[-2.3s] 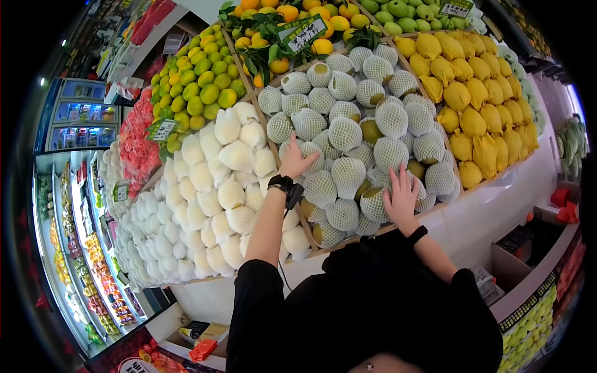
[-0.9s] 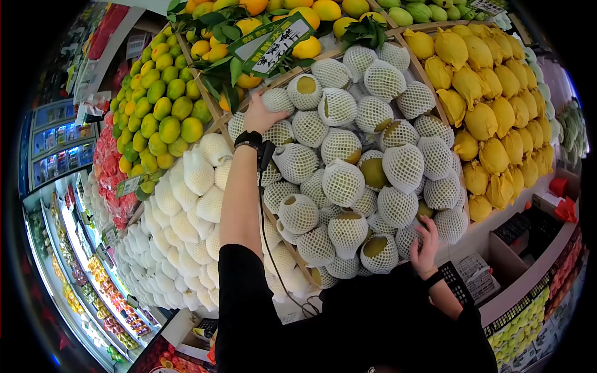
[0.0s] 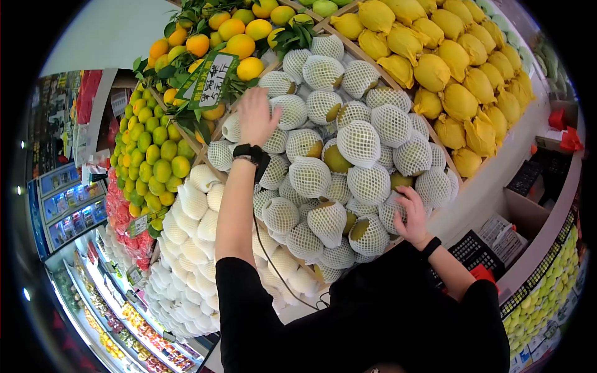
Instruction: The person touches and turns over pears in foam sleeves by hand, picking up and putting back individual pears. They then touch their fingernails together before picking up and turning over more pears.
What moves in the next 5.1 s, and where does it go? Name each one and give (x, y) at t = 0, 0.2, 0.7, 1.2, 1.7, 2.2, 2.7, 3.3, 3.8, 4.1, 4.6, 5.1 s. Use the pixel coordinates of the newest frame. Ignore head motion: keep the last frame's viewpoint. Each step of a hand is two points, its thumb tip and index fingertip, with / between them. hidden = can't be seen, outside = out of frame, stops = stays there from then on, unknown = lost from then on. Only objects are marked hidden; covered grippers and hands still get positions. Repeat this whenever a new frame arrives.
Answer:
left hand: (281, 111)/(264, 91) (299, 119)/(284, 94) (300, 120)/(288, 96) (306, 121)/(304, 101) (345, 205)/(331, 180) (351, 206)/(334, 184) (342, 202)/(334, 189) (337, 202)/(332, 189) (333, 202)/(330, 189) (333, 202)/(329, 191) (333, 203)/(329, 194) (335, 203)/(329, 196)
right hand: (398, 213)/(398, 200) (399, 212)/(400, 199) (399, 212)/(401, 200) (399, 214)/(400, 204) (397, 217)/(395, 210) (387, 225)/(393, 205) (398, 235)/(394, 209) (368, 85)/(365, 73) (313, 73)/(321, 52) (320, 76)/(326, 54) (297, 84)/(297, 61) (273, 97)/(264, 78)

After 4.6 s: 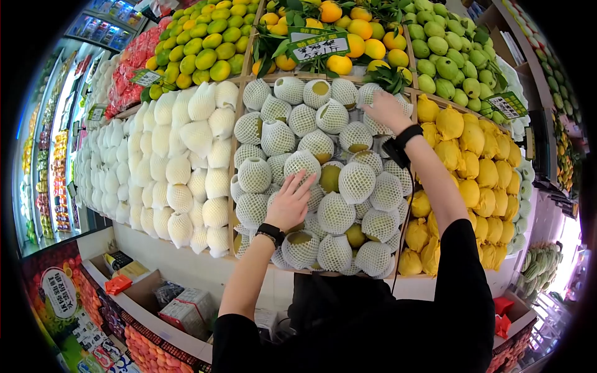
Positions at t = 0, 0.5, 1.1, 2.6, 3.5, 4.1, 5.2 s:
right hand: (361, 108)/(376, 96) (333, 98)/(342, 80) (354, 187)/(368, 157) (334, 215)/(361, 172) (333, 214)/(360, 171) (345, 209)/(355, 178) (331, 133)/(333, 102)

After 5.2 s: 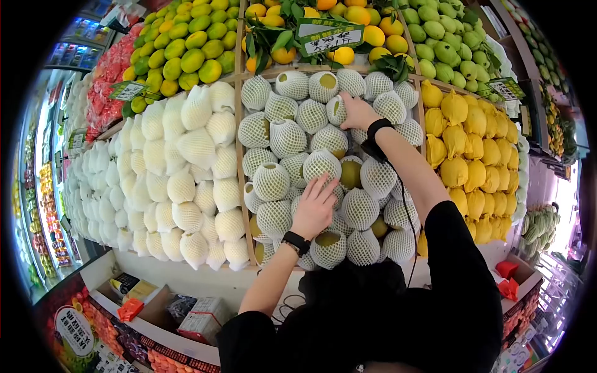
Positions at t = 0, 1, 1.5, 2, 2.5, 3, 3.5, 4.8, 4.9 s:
pear in white foam sleeve: (341, 110) (419, 259) (386, 267) (388, 273) (385, 277) (381, 263) (358, 113) (343, 112) (342, 111)
left hand: (329, 205)/(331, 200) (414, 261)/(411, 217) (373, 264)/(371, 237) (378, 266)/(367, 236) (380, 279)/(364, 244) (380, 269)/(362, 234) (355, 237)/(345, 207) (354, 231)/(345, 204) (353, 231)/(346, 204)
right hand: (343, 127)/(341, 95) (414, 270)/(423, 219) (398, 268)/(409, 230) (388, 292)/(400, 273) (390, 295)/(409, 278) (384, 277)/(382, 235) (354, 116)/(371, 93) (337, 114)/(356, 102) (338, 115)/(358, 102)

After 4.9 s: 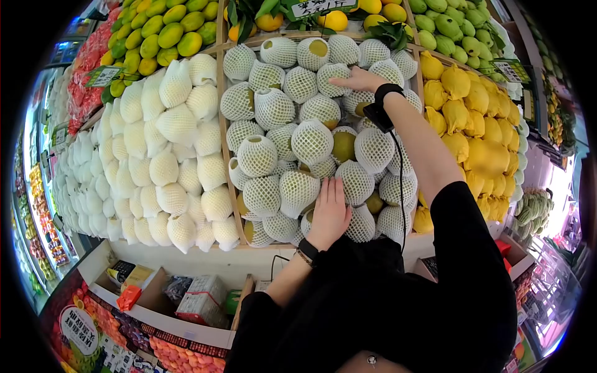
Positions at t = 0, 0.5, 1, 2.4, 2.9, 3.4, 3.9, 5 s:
left hand: (347, 208)/(339, 178) (347, 207)/(338, 179) (343, 217)/(345, 205) (333, 303)/(324, 304) (306, 344)/(291, 342) (378, 320)/(371, 314) (457, 306)/(454, 300) (445, 321)/(438, 313)
right hand: (329, 83)/(352, 70) (330, 78)/(353, 78) (427, 112)/(417, 109) (412, 331)/(425, 324) (380, 335)/(397, 329) (434, 310)/(446, 300) (477, 288)/(482, 275) (450, 311)/(462, 301)

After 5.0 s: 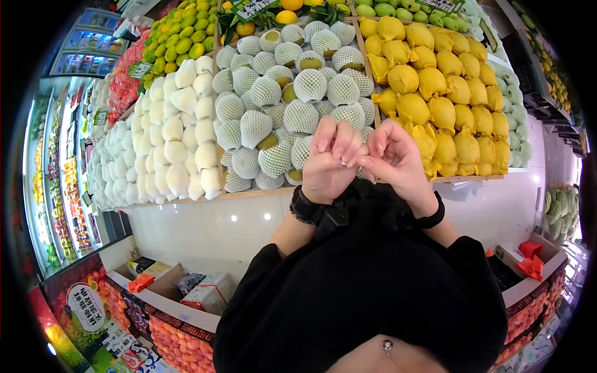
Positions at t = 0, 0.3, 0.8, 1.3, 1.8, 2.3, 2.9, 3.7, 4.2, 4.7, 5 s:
left hand: (339, 160)/(321, 146) (344, 160)/(324, 146) (364, 171)/(348, 157) (414, 180)/(418, 164) (410, 186)/(410, 177) (404, 184)/(410, 173) (408, 186)/(410, 177) (394, 159)/(396, 147) (374, 158)/(376, 161) (377, 165)/(377, 170) (380, 173)/(381, 174)
right hand: (361, 161)/(380, 150) (356, 162)/(378, 154) (426, 165)/(425, 155) (429, 179)/(446, 167) (419, 184)/(438, 180) (438, 180)/(423, 182) (427, 175)/(411, 176) (411, 146)/(399, 149) (389, 150)/(385, 153) (389, 164)/(384, 165) (387, 171)/(384, 172)

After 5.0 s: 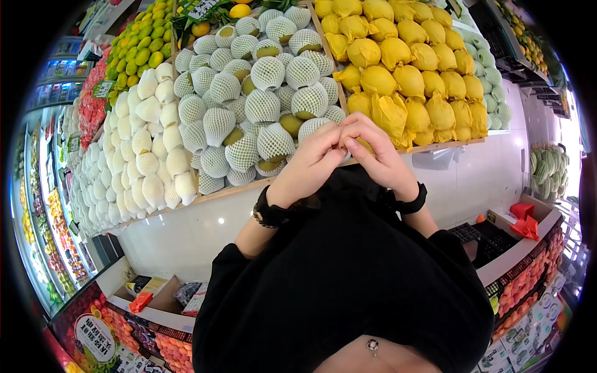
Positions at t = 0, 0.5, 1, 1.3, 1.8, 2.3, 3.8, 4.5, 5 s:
left hand: (342, 147)/(343, 148) (343, 161)/(347, 159) (344, 171)/(343, 165) (350, 173)/(345, 166) (289, 134)/(281, 101) (293, 72)/(292, 26) (257, 137)/(264, 128) (261, 117)/(259, 116) (221, 134)/(233, 131)
right hand: (348, 143)/(345, 144) (351, 154)/(350, 155) (349, 164)/(353, 158) (348, 166)/(359, 161) (454, 139)/(460, 117) (448, 85)/(450, 52) (325, 111)/(318, 109) (356, 76)/(354, 76) (396, 80)/(384, 95)

